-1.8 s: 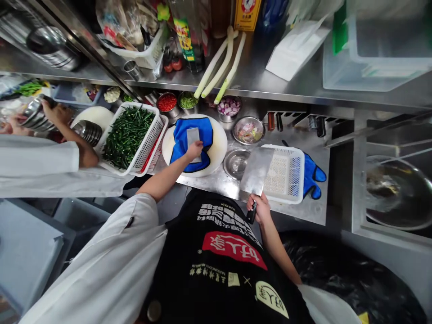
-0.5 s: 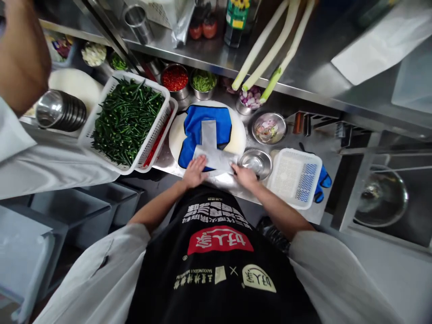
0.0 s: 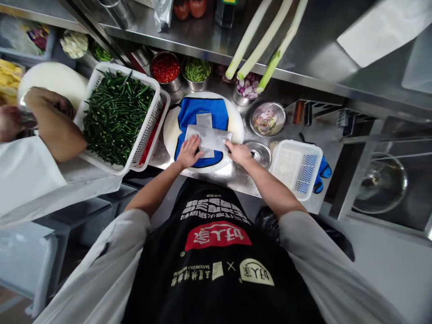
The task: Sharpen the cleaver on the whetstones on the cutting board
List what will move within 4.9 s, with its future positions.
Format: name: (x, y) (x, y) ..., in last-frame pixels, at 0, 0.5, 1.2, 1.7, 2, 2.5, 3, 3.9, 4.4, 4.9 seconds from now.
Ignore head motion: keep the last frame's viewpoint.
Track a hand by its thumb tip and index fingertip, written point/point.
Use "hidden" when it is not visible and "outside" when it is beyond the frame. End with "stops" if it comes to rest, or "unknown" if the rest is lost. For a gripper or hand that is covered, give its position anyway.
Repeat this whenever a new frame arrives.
steel cleaver with black handle: (211, 139) (209, 136) (214, 158) (210, 129) (205, 126) (202, 147) (202, 140) (197, 137) (198, 140) (200, 156)
left hand: (203, 159)/(200, 145) (202, 156)/(199, 142) (204, 173)/(204, 160) (210, 172)/(209, 159) (199, 168)/(201, 147) (186, 168)/(191, 153) (187, 162)/(191, 149) (183, 164)/(187, 151) (182, 164)/(186, 150) (183, 170)/(189, 157)
right hand: (229, 160)/(226, 149) (228, 157)/(225, 145) (233, 173)/(229, 162) (216, 154)/(214, 151) (204, 149)/(205, 147) (217, 136)/(223, 142) (221, 139)/(223, 147) (216, 139)/(220, 149) (216, 140)/(219, 150) (218, 148)/(221, 158)

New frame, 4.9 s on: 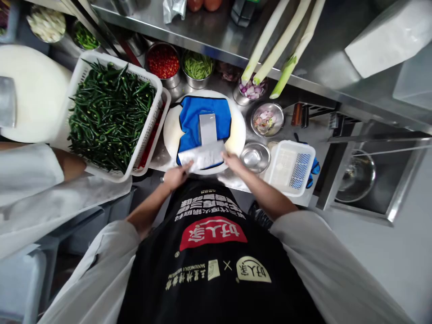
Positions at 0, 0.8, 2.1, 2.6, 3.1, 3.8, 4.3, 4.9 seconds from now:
steel cleaver with black handle: (202, 157) (201, 149) (209, 165) (202, 159) (199, 142) (200, 153) (198, 138) (202, 163)

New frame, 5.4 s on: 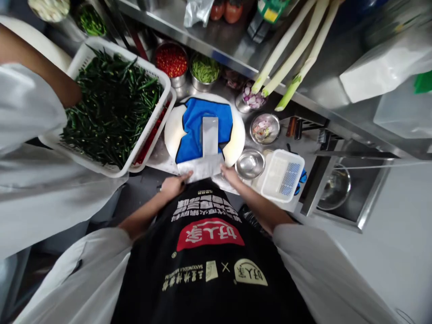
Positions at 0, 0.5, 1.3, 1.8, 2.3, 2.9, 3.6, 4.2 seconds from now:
steel cleaver with black handle: (200, 168) (201, 152) (209, 162) (213, 143) (208, 142) (199, 168) (199, 156) (220, 154)
left hand: (184, 178)/(190, 165) (183, 170)/(190, 157) (190, 173)/(198, 161) (192, 160)/(200, 148) (189, 163)/(195, 149) (183, 179)/(189, 165) (182, 172)/(187, 159) (203, 178)/(203, 164)
right hand: (220, 157)/(222, 165) (220, 150)/(222, 158) (227, 157)/(229, 166) (231, 147)/(232, 155) (226, 146)/(228, 155) (218, 157)/(220, 166) (218, 151)/(221, 161) (252, 171)/(242, 182)

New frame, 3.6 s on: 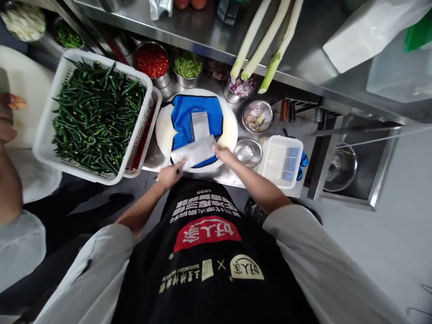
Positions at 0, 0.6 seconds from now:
steel cleaver with black handle: (193, 153) (213, 147)
left hand: (179, 172)/(182, 157) (197, 174)/(197, 160)
right hand: (212, 145)/(216, 155) (246, 160)/(238, 172)

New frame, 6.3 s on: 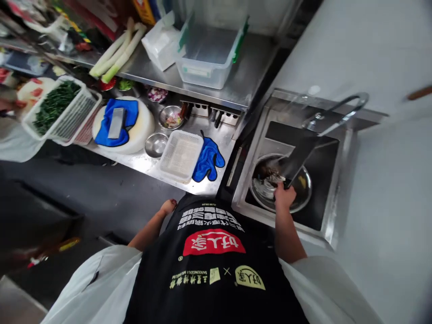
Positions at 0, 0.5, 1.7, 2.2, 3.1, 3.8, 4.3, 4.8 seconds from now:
steel cleaver with black handle: (289, 163) (293, 171) (180, 151) (176, 152) (175, 151) (176, 150) stops
left hand: (179, 202)/(177, 206) (197, 186)/(196, 188) (162, 150)/(171, 154) (156, 152)/(169, 153) (150, 149)/(164, 150) (153, 140)/(161, 141) (166, 139)/(164, 142) (167, 138)/(164, 142)

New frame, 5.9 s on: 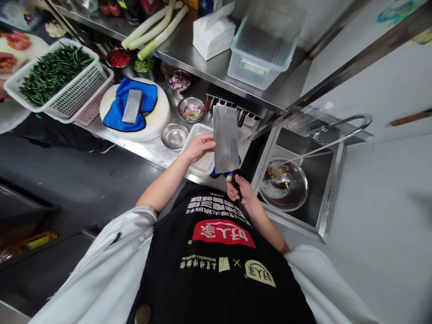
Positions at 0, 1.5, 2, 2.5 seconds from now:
steel cleaver with black handle: (226, 141) (214, 156) stops
left hand: (215, 144)/(218, 140) (177, 166)/(177, 164) (132, 121)/(120, 118) (143, 124)/(127, 117)
right hand: (236, 176)/(228, 182) (212, 178)/(219, 184) (210, 174)/(216, 181) (205, 174)/(211, 183)

